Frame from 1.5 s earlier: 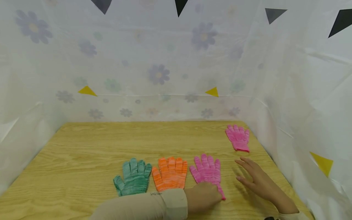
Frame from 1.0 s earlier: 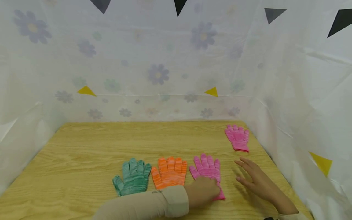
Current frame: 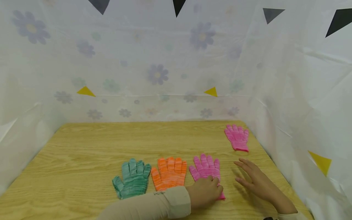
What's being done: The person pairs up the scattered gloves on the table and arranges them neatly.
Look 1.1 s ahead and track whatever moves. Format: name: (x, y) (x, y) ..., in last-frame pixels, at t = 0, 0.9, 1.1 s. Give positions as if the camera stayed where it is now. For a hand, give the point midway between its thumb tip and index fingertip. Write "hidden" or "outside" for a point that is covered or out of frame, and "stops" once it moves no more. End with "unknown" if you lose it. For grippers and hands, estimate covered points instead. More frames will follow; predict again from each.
left hand: (218, 194) (209, 182) (203, 176)
right hand: (236, 170) (234, 166) (234, 164)

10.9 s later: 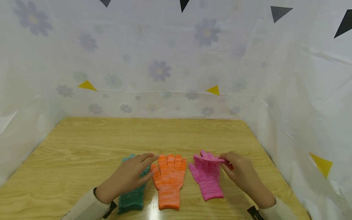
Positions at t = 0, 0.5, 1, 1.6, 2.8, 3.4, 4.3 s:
pink knit glove: (210, 159) (209, 159) (208, 162) (206, 169) (207, 171) stops
right hand: (221, 162) (219, 164) (216, 171) (210, 185) (204, 197) (206, 180) (207, 182)

